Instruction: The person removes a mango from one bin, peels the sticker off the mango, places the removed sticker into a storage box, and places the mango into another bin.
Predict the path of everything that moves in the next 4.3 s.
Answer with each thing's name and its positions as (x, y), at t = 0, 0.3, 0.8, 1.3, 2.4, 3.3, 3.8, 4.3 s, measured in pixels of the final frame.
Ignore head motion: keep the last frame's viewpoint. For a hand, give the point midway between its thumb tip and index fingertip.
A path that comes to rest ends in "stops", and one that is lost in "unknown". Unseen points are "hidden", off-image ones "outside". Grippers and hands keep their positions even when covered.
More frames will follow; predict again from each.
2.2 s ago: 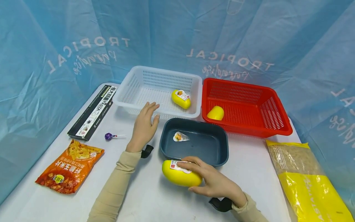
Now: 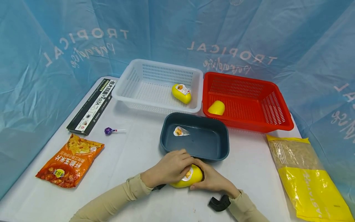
white printed fruit sticker: (186, 175) (186, 175) (184, 174) (181, 173) (179, 138) (183, 144) stops
left hand: (189, 164) (189, 163) (189, 166) (185, 172) (177, 136) (179, 142) (182, 137) (186, 143)

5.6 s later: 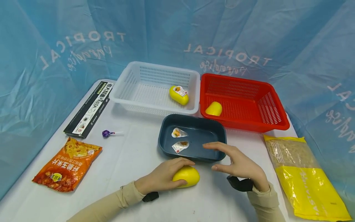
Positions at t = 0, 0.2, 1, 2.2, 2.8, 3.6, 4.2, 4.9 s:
yellow mango: (183, 176) (183, 177) (183, 179) (211, 135) (221, 109) (225, 97) (234, 105) (236, 117)
left hand: (187, 172) (187, 173) (187, 180) (211, 136) (220, 108) (223, 96) (232, 102) (228, 107)
right hand: (203, 157) (214, 139) (266, 114) (273, 123) stops

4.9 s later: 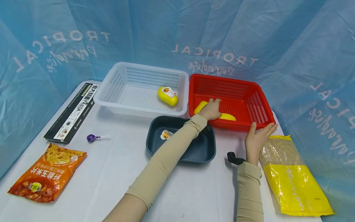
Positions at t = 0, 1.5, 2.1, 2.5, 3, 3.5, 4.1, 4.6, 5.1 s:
left hand: (217, 107) (206, 103) (179, 105) (149, 96) (105, 94) (105, 98) (101, 99) stops

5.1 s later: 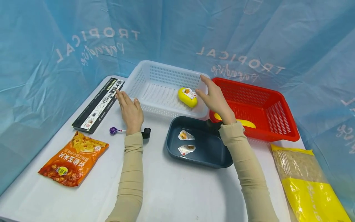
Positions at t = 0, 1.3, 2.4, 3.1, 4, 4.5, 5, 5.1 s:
yellow mango: (188, 97) (188, 97) (188, 97) (187, 97) (182, 100) (181, 95) (182, 87) (183, 84)
right hand: (194, 84) (185, 79) (175, 87) (179, 94) (178, 101) (176, 96) (178, 87) (178, 85)

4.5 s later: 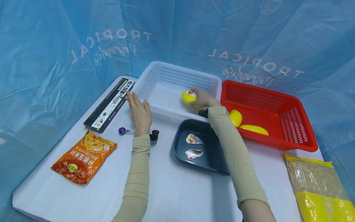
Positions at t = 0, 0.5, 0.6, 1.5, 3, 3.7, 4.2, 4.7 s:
yellow mango: (191, 97) (192, 89) (193, 86) (197, 97) (217, 129) (220, 148) (212, 170) (206, 187)
right hand: (186, 97) (188, 89) (188, 87) (194, 99) (213, 130) (216, 147) (209, 167) (203, 183)

